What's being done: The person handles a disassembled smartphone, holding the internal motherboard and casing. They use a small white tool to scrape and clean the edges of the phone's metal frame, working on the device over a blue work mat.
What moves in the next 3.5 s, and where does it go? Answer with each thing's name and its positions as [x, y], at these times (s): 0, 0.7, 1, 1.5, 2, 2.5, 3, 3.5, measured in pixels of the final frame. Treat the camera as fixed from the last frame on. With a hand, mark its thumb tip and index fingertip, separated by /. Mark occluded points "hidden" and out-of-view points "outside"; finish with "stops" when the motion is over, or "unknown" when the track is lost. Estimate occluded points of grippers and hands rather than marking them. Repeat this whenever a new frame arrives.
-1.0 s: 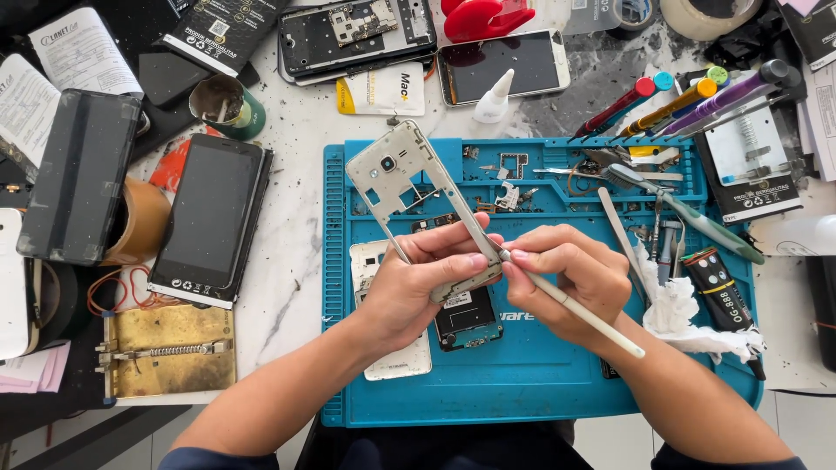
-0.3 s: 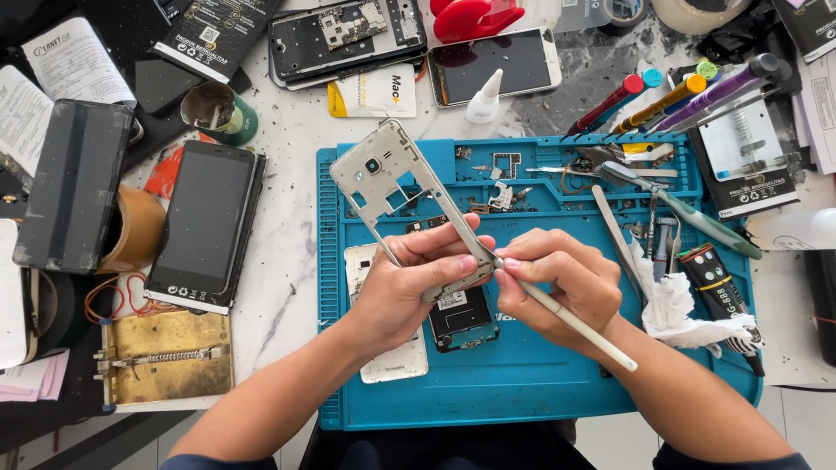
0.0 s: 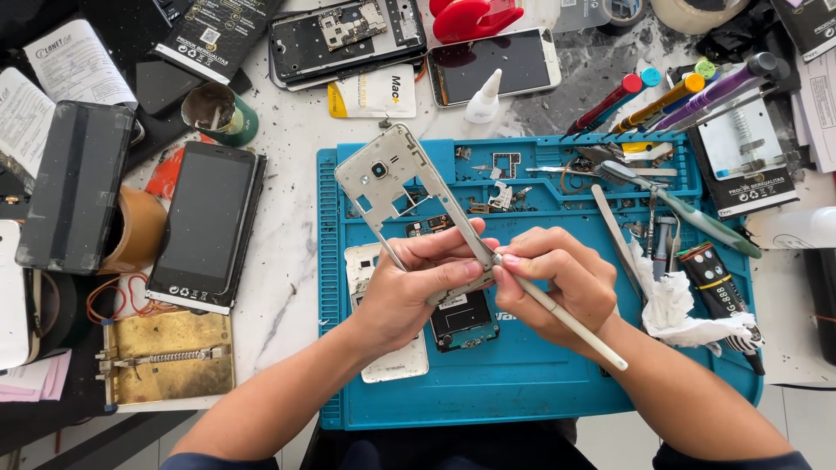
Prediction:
silver smartphone frame: [414, 213] [417, 212] [414, 212] [419, 213] [423, 220] [423, 217] [440, 221] [437, 225]
white-handled scraping tool: [559, 312] [560, 317] [559, 315] [563, 313] [556, 318] [567, 320] [583, 290] [580, 301]
left hand: [481, 273]/[486, 224] [482, 275]/[487, 225] [481, 275]/[489, 229] [483, 275]/[489, 229] [493, 289]/[499, 239] [488, 279]/[496, 233] [486, 289]/[497, 222] [484, 268]/[493, 225]
right hand: [492, 270]/[504, 270] [493, 275]/[504, 273] [492, 272]/[504, 273] [494, 269]/[507, 272] [495, 270]/[506, 275] [498, 266]/[512, 277] [511, 256]/[515, 256] [510, 267]/[506, 262]

